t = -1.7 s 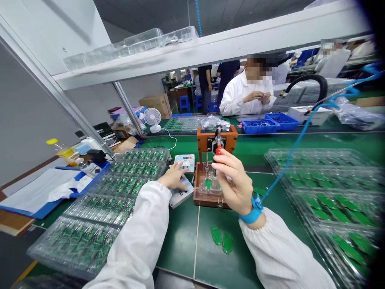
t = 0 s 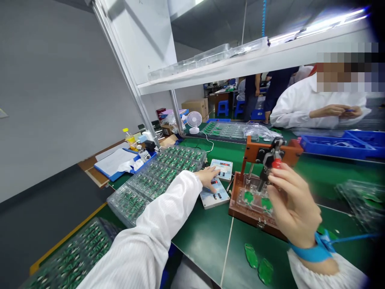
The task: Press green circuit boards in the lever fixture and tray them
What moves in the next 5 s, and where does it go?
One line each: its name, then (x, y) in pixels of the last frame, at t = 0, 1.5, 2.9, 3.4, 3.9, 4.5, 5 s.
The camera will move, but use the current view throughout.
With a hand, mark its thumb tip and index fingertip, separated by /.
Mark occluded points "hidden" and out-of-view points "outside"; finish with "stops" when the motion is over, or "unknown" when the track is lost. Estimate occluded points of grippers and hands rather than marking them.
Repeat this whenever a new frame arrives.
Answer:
bunch of green circuit boards: hidden (174, 180) (168, 174) (172, 171) (168, 176) (159, 171) hidden
left hand: (215, 195)/(220, 169) (176, 178)/(175, 176) (170, 173)/(169, 171) (171, 174)/(169, 173) (172, 173)/(170, 171) (165, 168)/(163, 166) unknown
right hand: (266, 187)/(269, 176) (266, 188)/(270, 176) (264, 188)/(261, 180) (264, 188)/(257, 182) stops

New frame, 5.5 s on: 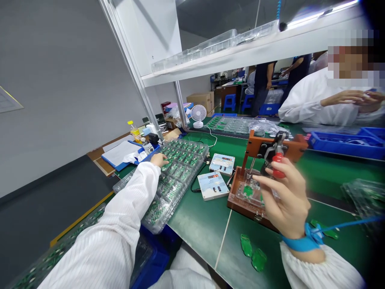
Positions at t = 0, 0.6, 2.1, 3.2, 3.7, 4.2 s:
red-handled fixture lever: (278, 166) (280, 166) (270, 168) (278, 167) (289, 106) (284, 110)
bunch of green circuit boards: hidden (164, 158) (234, 213) (239, 231) stops
small bunch of green circuit boards: hidden hidden (284, 244) (271, 235) stops
right hand: (261, 185)/(255, 178) (267, 192)/(261, 181) (288, 254)/(281, 246) (276, 179)/(279, 158) (303, 90)/(285, 85) (295, 178)/(289, 169)

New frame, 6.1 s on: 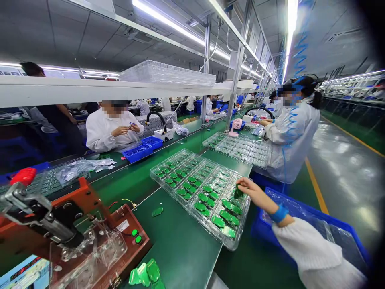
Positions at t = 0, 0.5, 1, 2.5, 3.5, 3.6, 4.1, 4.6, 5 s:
red-handled fixture lever: (23, 177) (23, 177) (23, 177) (23, 177) (23, 177) (23, 177) (26, 181) outside (32, 252)
green circuit board: hidden hidden hidden (98, 272) (94, 274) (86, 279) outside stops
right hand: (234, 188)/(233, 187) (230, 196)/(229, 192) unknown

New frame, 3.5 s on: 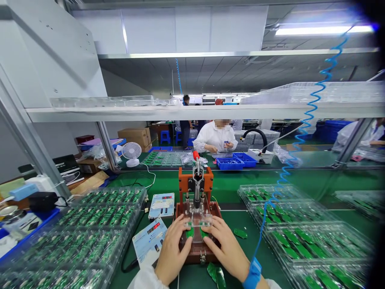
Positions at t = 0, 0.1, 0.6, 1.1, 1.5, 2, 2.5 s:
red-handled fixture lever: (196, 155) (196, 155) (196, 155) (202, 193) stops
left hand: (189, 235)/(192, 229) (189, 235)/(191, 230) (175, 227)/(179, 221) (173, 228)/(177, 221) (170, 225)/(174, 217) (160, 244)/(165, 211) (162, 248)/(167, 211)
right hand: (205, 237)/(201, 232) (211, 230)/(207, 223) (196, 142)/(193, 149) (206, 199)/(193, 186) (204, 217)/(194, 205) (201, 217)/(195, 205) (199, 218)/(195, 204)

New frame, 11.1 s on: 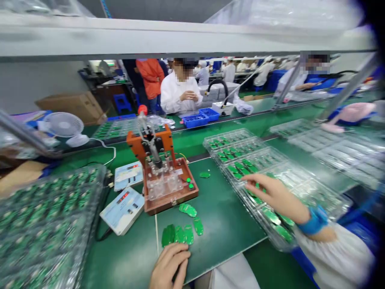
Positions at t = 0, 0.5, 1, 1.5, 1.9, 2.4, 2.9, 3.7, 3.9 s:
red-handled fixture lever: (143, 111) (143, 111) (143, 111) (143, 111) (143, 111) (143, 111) (143, 111) (144, 157) (147, 157)
green circuit board: hidden (166, 238) (166, 238) (151, 216) (157, 192) (156, 193) (149, 194) stops
green circuit board: hidden (188, 215) (188, 213) (183, 199) (170, 187) (168, 189) (163, 189) stops
left hand: (183, 261)/(190, 258) (165, 249)/(168, 235) (167, 247)/(169, 236) (156, 221)/(156, 213) (161, 193)/(160, 189) (159, 195)/(159, 190) (188, 221)/(189, 213) (187, 218)/(188, 213) (187, 218)/(188, 214)
right hand: (247, 185)/(241, 181) (196, 219)/(185, 210) (194, 219)/(183, 211) (185, 206)/(181, 193) (170, 193)/(169, 181) (173, 191)/(170, 185) (162, 114)/(161, 109) (156, 173)/(139, 169) (157, 176)/(142, 171)

